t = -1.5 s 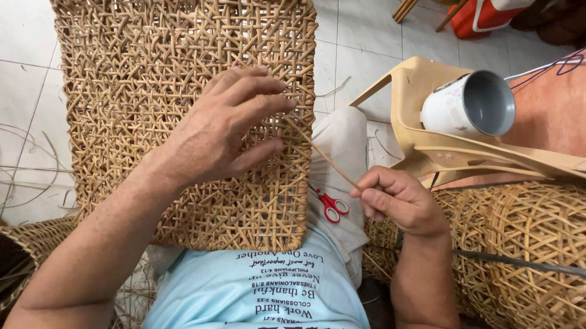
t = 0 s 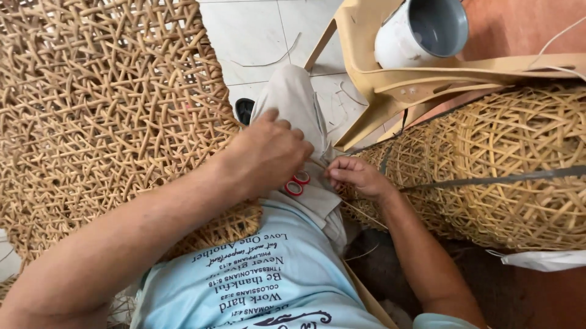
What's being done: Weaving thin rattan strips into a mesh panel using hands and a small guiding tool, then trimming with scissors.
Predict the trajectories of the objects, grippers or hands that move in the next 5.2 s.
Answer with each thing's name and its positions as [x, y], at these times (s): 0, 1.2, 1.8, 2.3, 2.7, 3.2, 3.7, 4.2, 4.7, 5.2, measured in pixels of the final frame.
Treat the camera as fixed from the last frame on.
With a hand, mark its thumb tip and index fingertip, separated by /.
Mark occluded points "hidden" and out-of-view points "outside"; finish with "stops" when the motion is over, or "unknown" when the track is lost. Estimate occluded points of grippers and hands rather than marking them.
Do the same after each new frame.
red-handled scissors: [293, 180] [312, 202] [343, 210] [336, 184] [317, 200] [287, 202] stops
thin rattan strip: [319, 164] [261, 143] [339, 156] [338, 159] [340, 152] [290, 149] [284, 146] [286, 205] [249, 199] [233, 206]
left hand: [297, 163]/[290, 154] [329, 172]/[324, 170] [321, 156]/[320, 159] [327, 164]/[320, 162] [332, 149]/[325, 145] [363, 212]/[362, 213] [346, 249]/[349, 245] [282, 216]/[258, 207] [231, 204]/[227, 192] [232, 210]/[220, 211]
right hand: [332, 171]/[327, 172] [319, 216]/[334, 213] [348, 224]/[337, 225] [351, 190]/[327, 207] [321, 210]/[324, 221] [331, 185]/[320, 183] [305, 187]/[301, 192] [307, 213]/[294, 214] [278, 209]/[243, 193] [249, 223]/[246, 219]

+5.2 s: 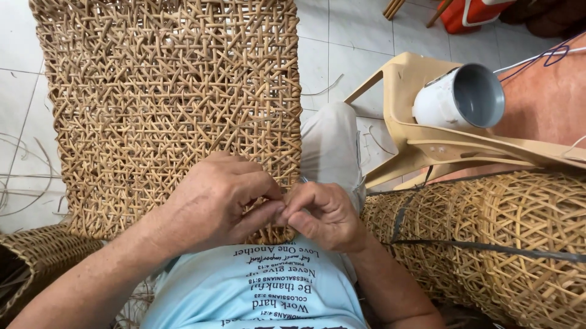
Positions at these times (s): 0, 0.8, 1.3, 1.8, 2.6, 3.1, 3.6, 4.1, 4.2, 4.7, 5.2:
thin rattan strip: [282, 206] [282, 186] [280, 158] [285, 151] [282, 149] [265, 101] stops
left hand: [280, 209]/[269, 207] [269, 193]/[269, 190] [243, 152]/[257, 139] [246, 125]/[229, 129] [244, 115]/[239, 110] [257, 114]/[255, 107] [255, 112]/[263, 102] [242, 119]/[260, 105] [246, 110]/[260, 100] [254, 118]/[262, 106] [245, 105]/[255, 98]
right hand: [293, 224]/[291, 219] [296, 200]/[294, 194] [306, 175]/[300, 158] [298, 164]/[299, 151] [300, 161]/[300, 150] [297, 139]/[297, 123] [292, 136]/[292, 119] [289, 138]/[291, 120] [288, 139]/[291, 121] [290, 138]/[293, 120] [292, 138]/[295, 119]

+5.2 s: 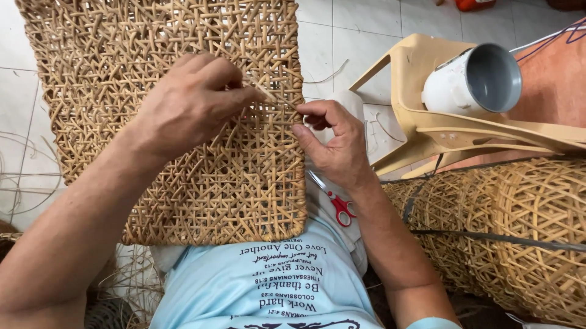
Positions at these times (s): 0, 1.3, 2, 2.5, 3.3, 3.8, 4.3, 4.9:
thin rattan strip: [264, 92] [244, 93] [263, 115] [264, 107] [266, 94] [259, 91] stops
left hand: [247, 99]/[258, 91] [256, 162]/[264, 152] [242, 122]/[245, 114] [258, 115]/[236, 113] [258, 113]/[259, 104] [257, 109]/[256, 106] [256, 109]/[258, 102] [262, 113]/[262, 104]
right hand: [296, 130]/[298, 111] [273, 182]/[277, 174] [276, 170]/[292, 127] [275, 170]/[289, 131] [277, 168]/[289, 130] [276, 168]/[289, 125] [282, 153]/[296, 113] [283, 150]/[293, 110]

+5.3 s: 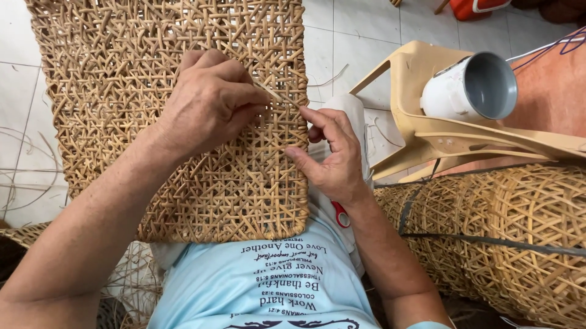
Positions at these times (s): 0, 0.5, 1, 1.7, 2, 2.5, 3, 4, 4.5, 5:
square woven rattan panel: [179, 110] [180, 107] [183, 109] [185, 111] [183, 106] [182, 107] [185, 108] [192, 104] [187, 109] [188, 108]
thin rattan strip: [268, 91] [273, 89] [284, 97] [290, 99] [276, 91] [279, 93] [288, 105] [320, 118] [310, 113] [319, 125]
left hand: [264, 108]/[265, 99] [271, 107]/[274, 102] [276, 106]/[281, 96] [272, 105]/[271, 102] [272, 111]/[273, 99] [277, 108]/[278, 100] [267, 78]/[262, 81] [312, 50]/[294, 77] [283, 111]/[288, 102] [278, 112]/[285, 105]
right hand: [287, 151]/[301, 111] [302, 133]/[304, 109] [299, 128]/[300, 118] [308, 118]/[302, 104] [305, 123]/[305, 109] [302, 120]/[302, 117] [305, 118]/[307, 116] [340, 120]/[344, 127] [319, 135]/[319, 100] [335, 131]/[327, 146]

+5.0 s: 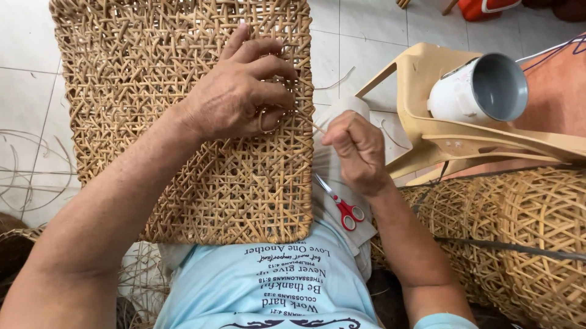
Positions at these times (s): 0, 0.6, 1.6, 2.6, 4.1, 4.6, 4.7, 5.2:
square woven rattan panel: [190, 114] [188, 118] [185, 118] [181, 112] [171, 92] [106, 75] [94, 107] [166, 111]
thin rattan strip: [319, 128] [358, 156] [330, 126] [326, 149] hidden hidden [341, 175] [341, 175]
left hand: [278, 116]/[285, 109] [279, 117]/[277, 109] [287, 119]/[285, 111] [286, 117]/[284, 111] outside outside [61, 204]/outside [159, 250]/[137, 251]
right hand: [335, 133]/[328, 149] [424, 189]/[406, 199] [338, 147]/[345, 169] [376, 147]/[360, 168] [374, 148]/[369, 124] [384, 144]/[285, 132] [395, 116]/[289, 113] [360, 110]/[326, 69]

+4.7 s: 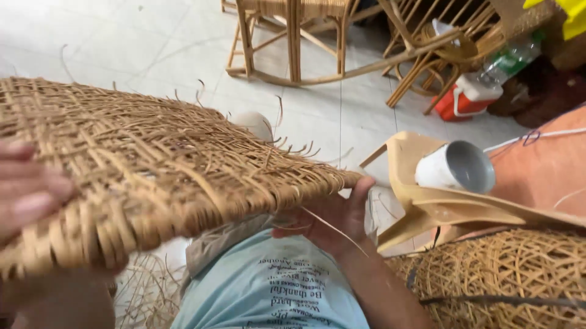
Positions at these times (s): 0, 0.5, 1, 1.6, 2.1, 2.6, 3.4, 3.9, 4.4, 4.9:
square woven rattan panel: [156, 160] [199, 167] [217, 163] [208, 166] [215, 162] [200, 163] [195, 168] [192, 174] [193, 171] [204, 174]
thin rattan strip: [334, 228] [334, 228] [334, 228] [310, 242] [306, 205] [293, 185] [271, 170] [232, 187] [258, 164] [276, 164]
left hand: [102, 235]/[38, 209] [167, 290]/[148, 288] [191, 255]/[192, 250] [195, 257]/[197, 244] [185, 269]/[204, 239] [272, 237]/[263, 175] [274, 232]/[259, 186] [271, 218]/[260, 190] [260, 226]/[258, 202] [258, 231]/[250, 204]
right hand: [376, 183]/[294, 176] [350, 177]/[324, 145] [319, 180]/[291, 171] [327, 247]/[297, 229] [305, 211]/[298, 217] [293, 196]/[288, 204] [267, 177]/[259, 178] [244, 190]/[240, 181] [264, 172]/[262, 164] [281, 174]/[275, 167]

